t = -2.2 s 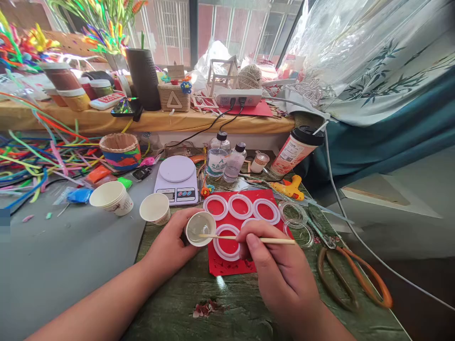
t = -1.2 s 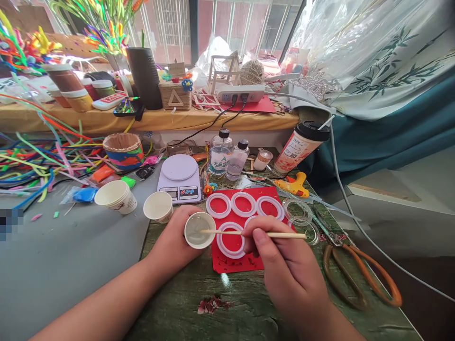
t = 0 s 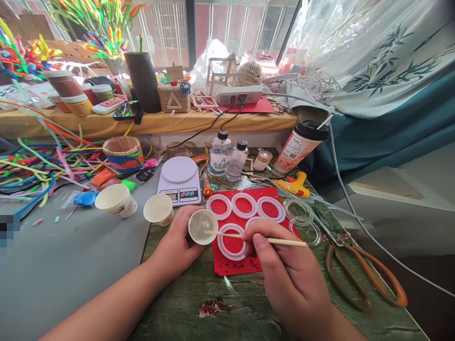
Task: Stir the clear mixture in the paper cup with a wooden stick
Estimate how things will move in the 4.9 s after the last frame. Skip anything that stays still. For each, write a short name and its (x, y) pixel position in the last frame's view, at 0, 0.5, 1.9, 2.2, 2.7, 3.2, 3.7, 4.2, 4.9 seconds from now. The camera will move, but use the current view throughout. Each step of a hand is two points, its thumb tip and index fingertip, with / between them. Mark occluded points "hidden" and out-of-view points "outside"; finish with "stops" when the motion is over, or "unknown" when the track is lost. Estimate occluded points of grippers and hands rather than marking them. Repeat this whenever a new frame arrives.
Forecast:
thin wooden stick: (256, 239) (253, 236) (253, 236) (252, 237) (257, 230) (247, 241) (255, 236) (248, 247) (255, 237)

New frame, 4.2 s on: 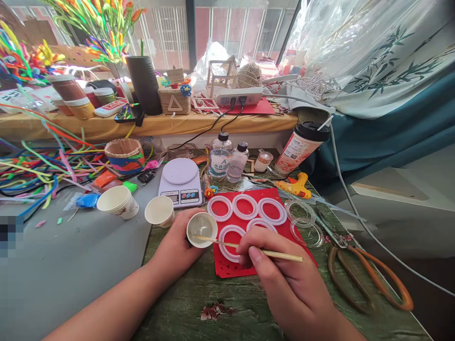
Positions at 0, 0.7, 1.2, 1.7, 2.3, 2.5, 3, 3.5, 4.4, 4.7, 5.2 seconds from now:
thin wooden stick: (249, 249) (256, 239) (254, 240) (255, 238) (251, 241) (251, 242) (253, 245) (256, 223) (275, 215) (286, 216) (257, 234)
right hand: (252, 241)/(239, 253) (253, 237)/(239, 247) (255, 235)/(241, 244) (253, 234)/(239, 246) (251, 236)/(239, 247) (251, 241)/(240, 255) (252, 238)/(239, 252) (262, 217)/(250, 229) (298, 207)/(296, 217) (310, 210)/(307, 219) (260, 232)/(248, 242)

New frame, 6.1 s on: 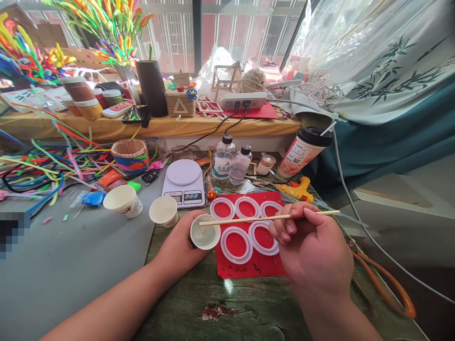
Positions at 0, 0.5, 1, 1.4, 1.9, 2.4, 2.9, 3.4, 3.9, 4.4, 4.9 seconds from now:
thin wooden stick: (269, 218) (263, 232) (262, 217) (278, 216) (257, 231) (263, 236) (255, 238) (258, 233) (250, 238) (257, 235) (260, 229)
right hand: (297, 210)/(296, 219) (260, 228)/(257, 236) (286, 209)/(284, 217) (304, 208)/(304, 218) (261, 227)/(251, 238) (261, 233)/(248, 242) (258, 231)/(245, 242) (259, 228)/(245, 237) (256, 229)/(241, 239) (259, 229)/(245, 241) (259, 225)/(248, 236)

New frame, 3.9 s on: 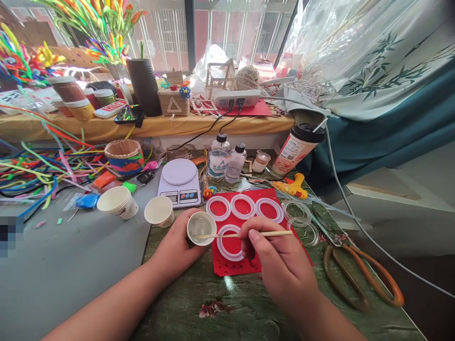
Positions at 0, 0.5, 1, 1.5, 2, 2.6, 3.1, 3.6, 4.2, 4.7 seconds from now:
thin wooden stick: (243, 235) (250, 232) (253, 226) (252, 230) (248, 232) (253, 229) (244, 231) (253, 227) (254, 229) (255, 238)
right hand: (249, 226)/(235, 236) (252, 227)/(239, 238) (252, 222)/(241, 233) (254, 222)/(244, 234) (253, 223)/(244, 234) (253, 223)/(243, 235) (251, 221)/(241, 233) (253, 221)/(242, 233) (254, 224)/(243, 234) (255, 231)/(243, 243)

